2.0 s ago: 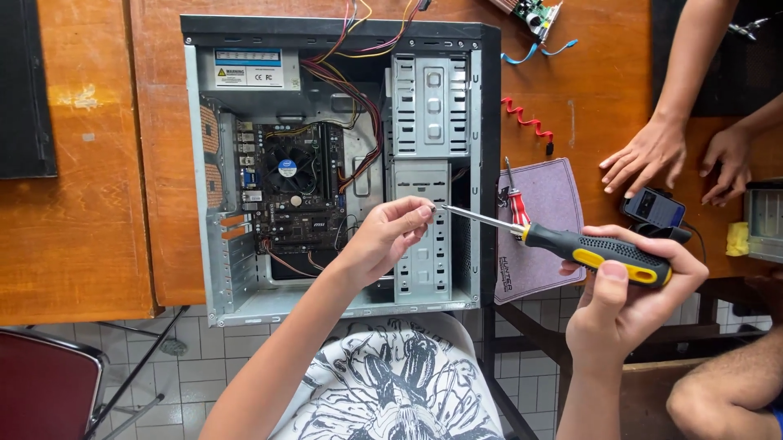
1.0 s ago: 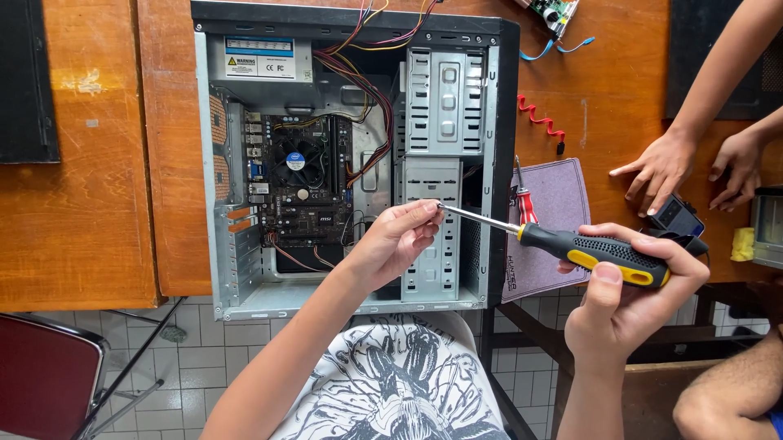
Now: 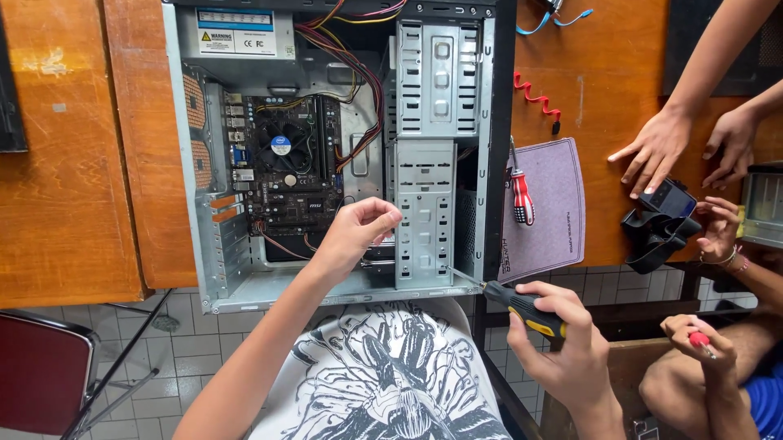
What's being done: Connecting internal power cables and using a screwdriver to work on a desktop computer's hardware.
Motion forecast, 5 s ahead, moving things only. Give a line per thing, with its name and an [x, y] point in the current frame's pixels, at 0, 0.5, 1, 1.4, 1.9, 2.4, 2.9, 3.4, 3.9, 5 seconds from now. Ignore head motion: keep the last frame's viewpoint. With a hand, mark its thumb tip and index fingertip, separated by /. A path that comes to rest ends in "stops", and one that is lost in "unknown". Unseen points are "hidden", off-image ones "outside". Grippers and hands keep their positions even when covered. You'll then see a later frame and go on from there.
black and yellow screwdriver: [514, 302] [499, 298] [494, 297] [499, 302] [523, 298] [520, 300] [513, 303] [502, 302] [500, 303] [481, 302]
left hand: [400, 215]/[399, 220] [387, 226]/[388, 225] [380, 235]/[382, 231] [379, 231]/[394, 233] [430, 261]/[437, 247] [432, 263]/[430, 258] [427, 265]/[422, 260] [423, 260]/[414, 262] [412, 260]/[418, 240] [405, 231]/[406, 214]
right hand: [510, 321]/[540, 305] [496, 314]/[520, 301] [492, 314]/[513, 301] [495, 319]/[519, 304] [527, 316]/[571, 304] [525, 317]/[571, 308] [516, 320]/[560, 310] [504, 322]/[540, 305] [498, 322]/[522, 310] [490, 341]/[487, 303]

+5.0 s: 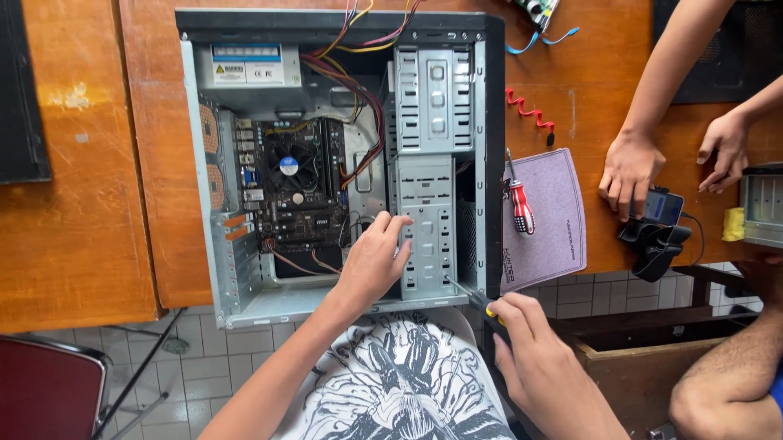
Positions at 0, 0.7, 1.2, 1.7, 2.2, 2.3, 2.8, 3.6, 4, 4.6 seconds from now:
left hand: [409, 242]/[409, 225] [425, 218]/[416, 218] [375, 222]/[380, 236] [373, 229]/[381, 242] stops
right hand: [495, 343]/[490, 307] [484, 336]/[491, 296] [504, 339]/[496, 300] [507, 337]/[490, 290] [493, 332]/[500, 288] [491, 336]/[501, 288] [505, 336]/[497, 298] [487, 327]/[501, 291] [490, 328]/[492, 304] [489, 326]/[505, 292]

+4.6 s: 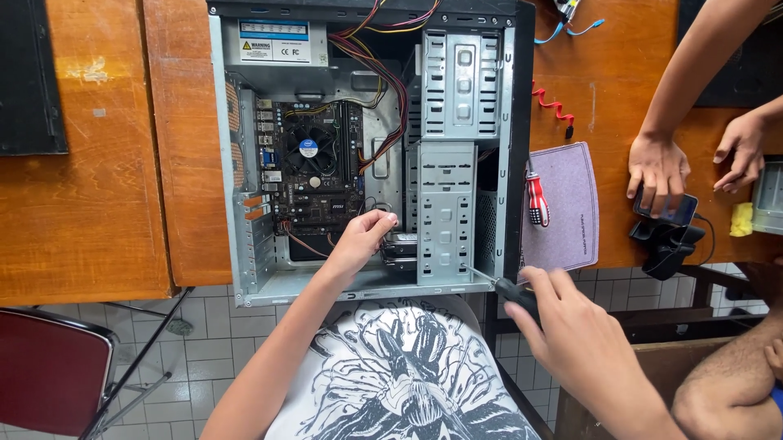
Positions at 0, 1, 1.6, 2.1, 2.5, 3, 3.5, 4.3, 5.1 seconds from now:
black and yellow screwdriver: [511, 292] [510, 299] [505, 292] [502, 283] [492, 280] [501, 282] [505, 283] [480, 271] [459, 280]
small metal screw: hidden hidden hidden [402, 239] [395, 241] [404, 247] [406, 260] [430, 255] [422, 260]
left hand: [394, 217]/[398, 227] [395, 216]/[399, 228] [393, 217]/[399, 228] [400, 224]/[407, 242] [390, 229]/[404, 246] [399, 231]/[400, 256] [408, 246]/[406, 270] [407, 243]/[406, 230] [422, 255]/[415, 226]
right hand: [508, 313]/[524, 280] [506, 320]/[517, 295] [508, 309]/[517, 295] [513, 301]/[531, 289] [502, 296]/[520, 285] [511, 301]/[528, 291] [519, 311]/[550, 280] [484, 292]/[494, 272] [462, 301]/[458, 268]

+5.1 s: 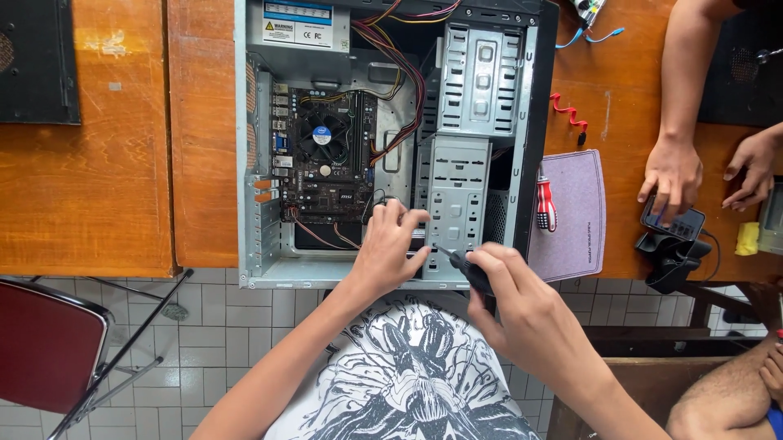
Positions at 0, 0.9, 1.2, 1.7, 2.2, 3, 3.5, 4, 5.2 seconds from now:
left hand: [430, 248]/[425, 219] [424, 242]/[427, 238] [426, 243]/[428, 240] [425, 242]/[428, 239] [426, 242]/[428, 238] [426, 242]/[429, 236] [429, 251]/[429, 236] [429, 252]/[429, 238] [420, 243]/[429, 226]
right hand: [473, 292]/[471, 257] [471, 298]/[470, 262] [516, 304]/[472, 265] [469, 294]/[475, 270] [465, 293]/[471, 252] [521, 298]/[477, 264] [460, 288]/[470, 248] [504, 294]/[473, 264] [464, 286]/[468, 269]

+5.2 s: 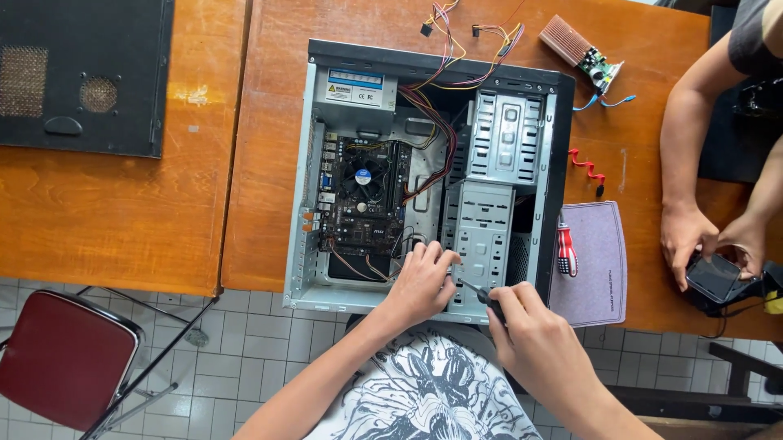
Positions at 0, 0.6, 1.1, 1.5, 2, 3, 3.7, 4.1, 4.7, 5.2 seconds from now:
black and yellow screwdriver: [487, 299] [532, 278] [630, 248] hidden hidden hidden hidden hidden hidden hidden
multicolored power cable with black connectors: [447, 59] [447, 59] [447, 59] [447, 59] [447, 59] [450, 44] [383, 11] [390, 129] [386, 188] [393, 186]
left hand: [447, 277]/[455, 262] [438, 268]/[443, 250] [327, 215]/[322, 198] [275, 228]/[273, 209] [308, 219]/[298, 219] [451, 85]/[443, 41] outside [379, 137]/[384, 136] [402, 211]/[415, 204] [393, 243]/[410, 201]
right hand: [489, 316]/[493, 301] [548, 293]/[555, 278] [643, 276]/[634, 268] [541, 280]/[550, 271] [535, 279]/[542, 267] [543, 190]/[563, 184] [542, 190]/[563, 183] [543, 190]/[562, 184] [435, 312]/[433, 286] [449, 282]/[445, 260]

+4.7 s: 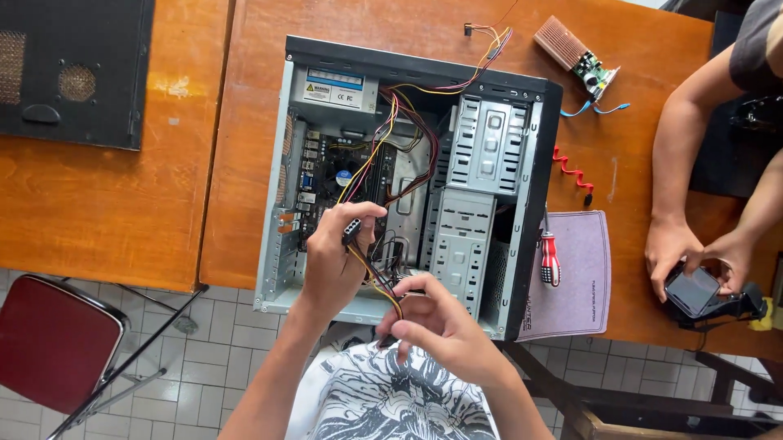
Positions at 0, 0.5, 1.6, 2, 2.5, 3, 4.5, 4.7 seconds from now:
multicolored power cable with black connectors: [352, 196] [362, 195] [373, 205] [377, 195] [398, 189] [392, 191] [361, 185] [352, 185]
left hand: [366, 221]/[379, 215] [356, 254]/[374, 211] [365, 228]/[364, 206] [373, 221]/[366, 185] [392, 207]/[396, 200] [394, 205]/[406, 194] [391, 257]/[390, 251] [380, 277]/[380, 271]
right hand: [394, 327]/[395, 299] [411, 296]/[411, 272] [420, 236]/[424, 217] [413, 248]/[414, 232] [400, 274]/[396, 258] [378, 284]/[379, 265] [416, 250]/[426, 227] [498, 227]/[511, 210]

